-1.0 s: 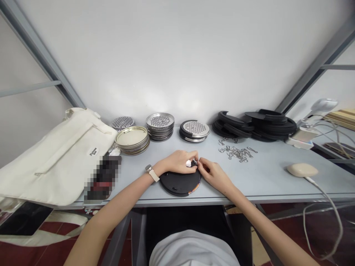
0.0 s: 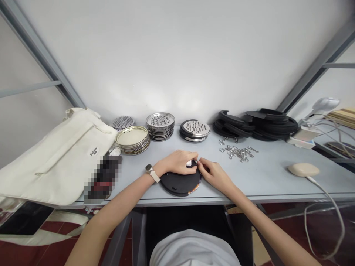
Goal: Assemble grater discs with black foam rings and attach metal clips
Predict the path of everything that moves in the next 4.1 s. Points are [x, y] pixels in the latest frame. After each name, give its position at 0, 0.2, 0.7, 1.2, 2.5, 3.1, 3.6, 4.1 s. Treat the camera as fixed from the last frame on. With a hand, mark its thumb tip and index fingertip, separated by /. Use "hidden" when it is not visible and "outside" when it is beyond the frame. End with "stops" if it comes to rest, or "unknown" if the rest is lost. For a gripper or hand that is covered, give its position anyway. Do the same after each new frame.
left hand: [195, 168]/[195, 164] [195, 168]/[195, 164] [195, 168]/[195, 164] [196, 168]/[195, 164] [195, 168]/[195, 164] [195, 167]/[194, 165] [192, 167]/[187, 165] [194, 170]/[190, 169]

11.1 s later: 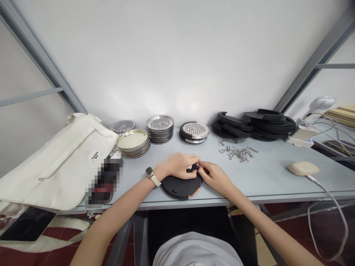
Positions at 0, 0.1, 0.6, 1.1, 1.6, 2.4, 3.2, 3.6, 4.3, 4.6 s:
black round holder with perforated metal face: [182, 180] [182, 179] [181, 180] [181, 178] [181, 177] [182, 177] [182, 176] [182, 177] [182, 173] [194, 170]
left hand: [195, 172]/[194, 168] [195, 172]/[194, 168] [196, 172]/[194, 168] [189, 170]/[190, 162] [178, 182]/[178, 174] [173, 179]/[175, 175] [172, 179]/[175, 175] [173, 181]/[175, 176] [174, 191]/[178, 179] [192, 184]/[193, 173]
right hand: [199, 167]/[201, 174] [199, 167]/[199, 173] [199, 168]/[198, 172] [200, 168]/[194, 165] [201, 165]/[195, 164] [199, 165]/[195, 165] [199, 169]/[194, 168] [198, 168]/[193, 167] [195, 182]/[192, 163] [205, 195]/[198, 163]

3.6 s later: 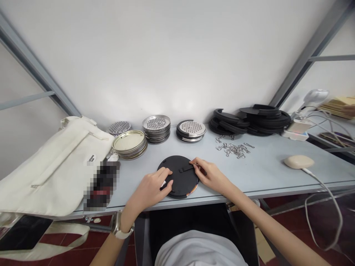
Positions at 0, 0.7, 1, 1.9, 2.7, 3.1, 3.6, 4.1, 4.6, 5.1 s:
black round holder with perforated metal face: [178, 177] [178, 173] [190, 170] [216, 142] [191, 122] stops
shallow gold metal tray: [129, 140] [129, 140] [129, 140] [129, 140] [129, 140] [129, 140] [129, 140] [128, 139] [127, 136] [182, 172]
left hand: [170, 181]/[172, 175] [171, 191]/[175, 179] [188, 183]/[189, 173] [179, 185]/[182, 186] [173, 185]/[175, 188] [174, 186]/[177, 188] [169, 179]/[172, 180] [137, 146]/[135, 147] [131, 137]/[130, 137] [185, 189]/[185, 192]
right hand: [195, 167]/[190, 166] [192, 181]/[189, 162] [202, 193]/[194, 162] [220, 150]/[222, 150] [201, 116]/[199, 124] [199, 121]/[202, 132] [201, 121]/[203, 133] [203, 123]/[204, 137] stops

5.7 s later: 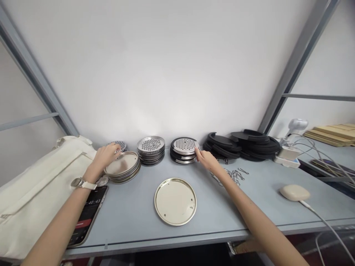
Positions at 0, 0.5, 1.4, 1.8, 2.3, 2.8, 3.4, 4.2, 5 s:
perforated silver grater disc: [115, 147] [114, 145] [178, 202] [175, 198] [172, 196] stops
left hand: [122, 151]/[121, 151] [119, 147]/[118, 146] [170, 219]/[172, 218] [166, 214]/[169, 212] [157, 206]/[163, 202] [152, 206]/[159, 204] [152, 208]/[161, 207] [154, 208]/[163, 205] [151, 205]/[157, 206]
right hand: [195, 148]/[197, 161] [195, 149]/[197, 161] [191, 157]/[194, 170] [183, 183]/[181, 188] [187, 187]/[183, 189] [187, 186]/[184, 191] [190, 189]/[179, 190] [188, 187]/[183, 186] [164, 214]/[170, 179]

